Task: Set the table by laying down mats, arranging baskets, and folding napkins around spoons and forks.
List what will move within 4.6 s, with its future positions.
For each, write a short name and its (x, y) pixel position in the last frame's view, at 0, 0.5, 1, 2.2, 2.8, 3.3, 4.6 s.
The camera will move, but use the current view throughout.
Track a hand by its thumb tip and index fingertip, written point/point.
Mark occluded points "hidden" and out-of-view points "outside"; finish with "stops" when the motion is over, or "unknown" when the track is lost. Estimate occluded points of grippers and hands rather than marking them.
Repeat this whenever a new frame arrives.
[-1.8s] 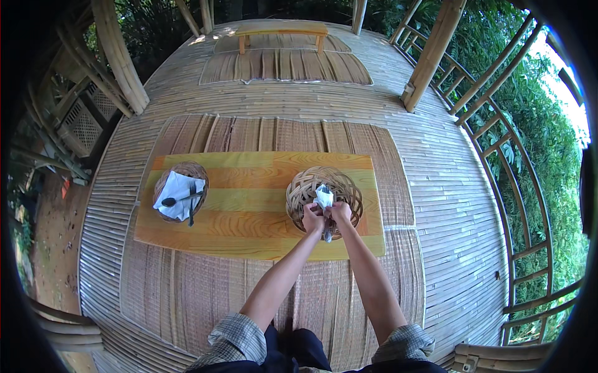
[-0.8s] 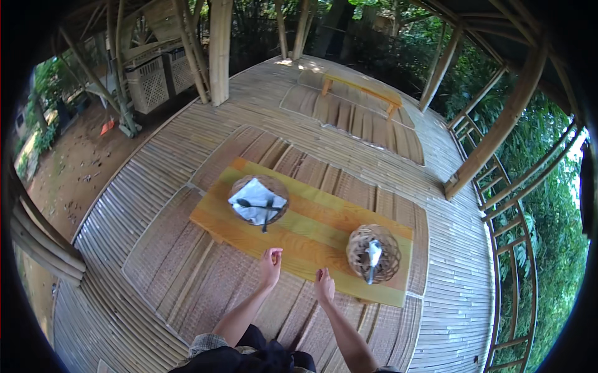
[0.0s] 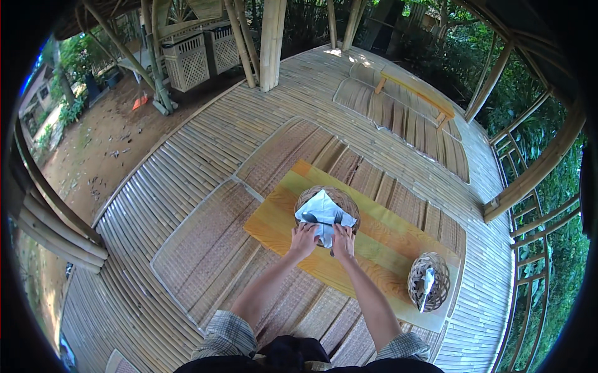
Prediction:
white paper napkin: (324, 214) (324, 214) (324, 214) (324, 214) (324, 214) (326, 213) (315, 205)
metal spoon: (320, 222) (317, 221) (303, 217) (283, 223) (281, 229) (286, 238) (286, 238)
metal fork: (336, 226) (336, 226) (336, 226) (337, 240) (285, 226) (283, 241) (283, 241)
left hand: (317, 237)/(317, 226) (323, 235)/(321, 228) (309, 225)/(308, 222) (297, 226)/(294, 226) (289, 242)/(285, 240) (279, 241)/(276, 240) (302, 212)/(296, 210)
right hand: (333, 235)/(334, 224) (333, 226)/(334, 223) (314, 229)/(314, 229) (338, 228)/(342, 224) (295, 232)/(299, 229) (300, 228)/(309, 220) (311, 212)/(315, 210)

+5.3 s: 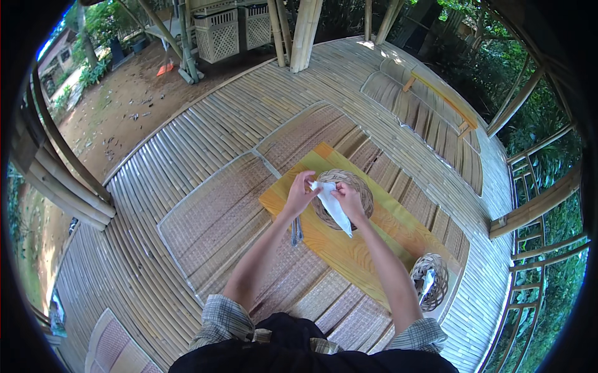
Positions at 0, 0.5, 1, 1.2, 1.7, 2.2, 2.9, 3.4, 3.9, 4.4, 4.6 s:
white paper napkin: (332, 203) (359, 216) (345, 249) stops
metal spoon: (298, 227) (298, 227) (298, 227) (298, 227) (298, 227) (298, 227) (298, 227) (297, 207) (296, 210) (331, 251) (341, 258)
metal fork: (293, 229) (293, 229) (293, 229) (293, 229) (293, 229) (293, 229) (293, 229) (290, 213) (287, 211) (311, 226) (331, 243)
left hand: (322, 189)/(316, 174) (331, 228)/(332, 218) (319, 258)/(321, 252) (319, 259)/(319, 253) (317, 247)/(313, 241) (321, 253)/(323, 240) (288, 229)/(286, 223) (296, 237)/(288, 231) (293, 235)/(285, 230) (307, 249)/(299, 245) (321, 264)/(313, 258)
right hand: (334, 193)/(338, 190) (360, 230)/(362, 226) (342, 270)/(345, 268) (346, 264)/(349, 262) (352, 238)/(355, 237) (350, 250)/(358, 240) (313, 237)/(316, 227) (299, 226)/(303, 221) (299, 225)/(305, 223) (326, 263)/(329, 261) (335, 268)/(337, 266)

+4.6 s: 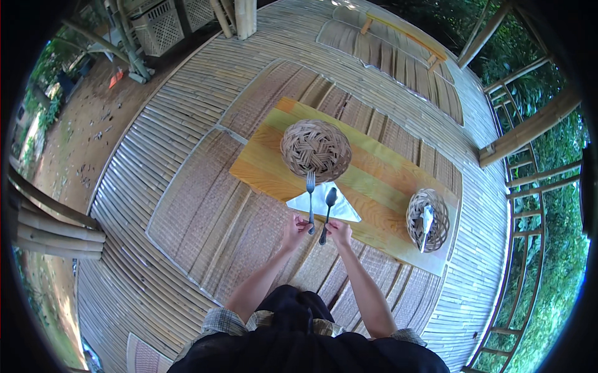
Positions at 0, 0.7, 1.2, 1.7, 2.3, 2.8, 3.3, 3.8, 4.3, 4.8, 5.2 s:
white paper napkin: (323, 202) (323, 202) (323, 202) (323, 202) (320, 202) (320, 201) (312, 198) (312, 197) (314, 198) (321, 196) (329, 196)
metal fork: (311, 200) (323, 212) (324, 211) (324, 212) (322, 212) (324, 212) hidden hidden hidden hidden hidden
left hand: (310, 224)/(300, 220) (325, 233)/(318, 225) (324, 233)/(322, 216) (322, 229)/(316, 223) (322, 231)/(321, 231) (323, 230)/(321, 230) (324, 231)/(322, 231) (310, 214)/(306, 218) (300, 209)/(296, 211) (310, 207)/(306, 209) (317, 208)/(312, 205)
right hand: (326, 224)/(328, 222) (326, 222)/(328, 220) (324, 220)/(327, 220) (324, 224)/(324, 225) (337, 215)/(345, 212) (343, 217)/(349, 213) (315, 209)/(320, 194) (318, 215)/(318, 196) (323, 216)/(323, 198) (316, 215)/(325, 194) (326, 208)/(334, 193)

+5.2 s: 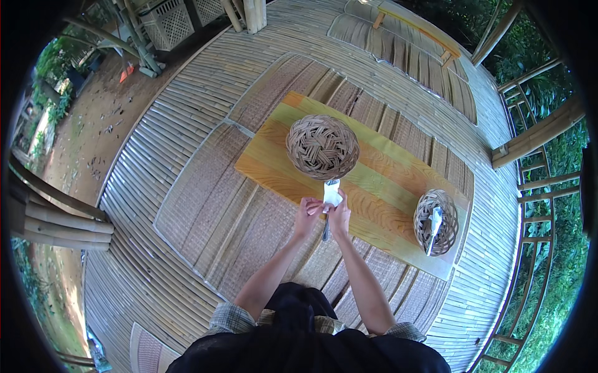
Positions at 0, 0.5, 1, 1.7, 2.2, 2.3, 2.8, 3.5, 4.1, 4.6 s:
white paper napkin: (332, 194) (333, 196) (335, 196) (336, 195) (335, 197) (336, 194) (335, 157) (319, 146) (318, 148) (320, 151)
left hand: (321, 205)/(316, 202) (330, 219)/(316, 214) (324, 209)/(322, 215) (328, 206)/(329, 210) (330, 215)/(329, 219) (332, 214)/(331, 218) (321, 173)/(323, 177) (320, 159)/(306, 144) (313, 153)/(308, 143) (321, 176)/(320, 172)
right hand: (330, 205)/(339, 190) (339, 207)/(348, 198) (338, 207)/(348, 195) (342, 207)/(353, 200) (334, 209)/(337, 208) (334, 206)/(335, 207) (328, 168)/(326, 173) (318, 156)/(319, 157) (327, 158)/(324, 162) (361, 196)/(362, 196)

